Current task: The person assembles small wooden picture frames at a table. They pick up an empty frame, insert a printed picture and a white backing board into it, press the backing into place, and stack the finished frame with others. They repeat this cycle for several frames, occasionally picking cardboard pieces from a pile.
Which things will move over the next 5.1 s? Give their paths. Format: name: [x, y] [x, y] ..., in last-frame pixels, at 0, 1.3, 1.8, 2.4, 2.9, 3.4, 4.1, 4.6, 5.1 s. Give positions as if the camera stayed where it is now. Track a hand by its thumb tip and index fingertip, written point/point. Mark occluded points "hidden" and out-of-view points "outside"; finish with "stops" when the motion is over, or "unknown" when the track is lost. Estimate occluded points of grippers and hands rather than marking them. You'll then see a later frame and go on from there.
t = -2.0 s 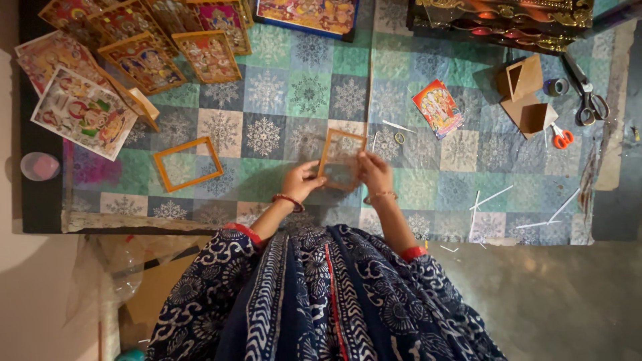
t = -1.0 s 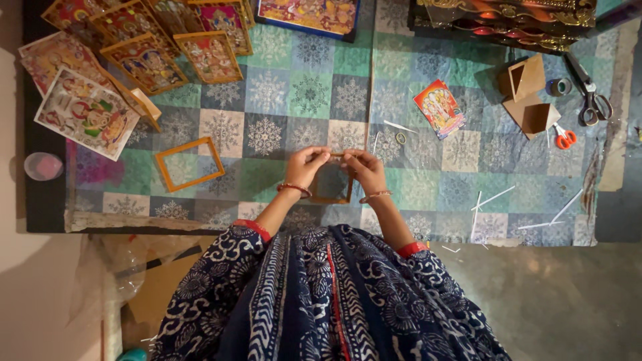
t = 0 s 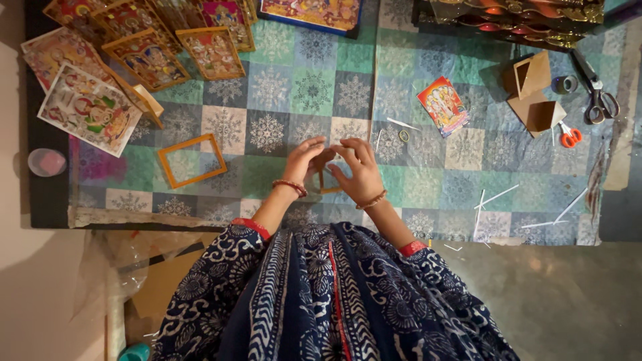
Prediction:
small wooden picture frame: [332, 172] [331, 153] [335, 143] [335, 148] stops
left hand: [318, 147]/[323, 138] [305, 144]/[306, 137] [309, 152]/[307, 136] stops
right hand: [332, 165]/[336, 146] [382, 138]/[386, 124] [382, 151]/[387, 136] [365, 154]/[374, 143] [363, 155]/[373, 144] [361, 155]/[366, 144] [362, 158]/[370, 153] [359, 164]/[367, 157] [358, 157]/[359, 153]

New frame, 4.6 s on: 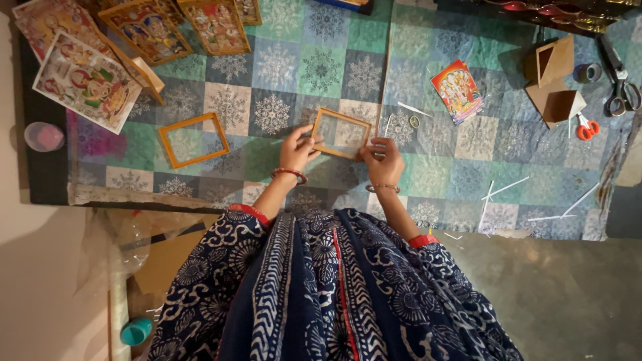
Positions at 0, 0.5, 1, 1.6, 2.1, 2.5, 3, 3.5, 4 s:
small wooden picture frame: [340, 134] [344, 135] [330, 136] [316, 140] [329, 134] [337, 134] stops
left hand: [314, 137]/[314, 123] [316, 138]/[315, 120] [303, 128]/[305, 114] [290, 130]/[283, 115] [304, 122]/[297, 107] [312, 119]/[308, 107] [314, 122]/[310, 110] stops
right hand: [364, 149]/[373, 143] [363, 143]/[365, 138] [389, 146]/[397, 135] [422, 119]/[443, 95] [444, 97]/[449, 96] [441, 103]/[458, 93] stops

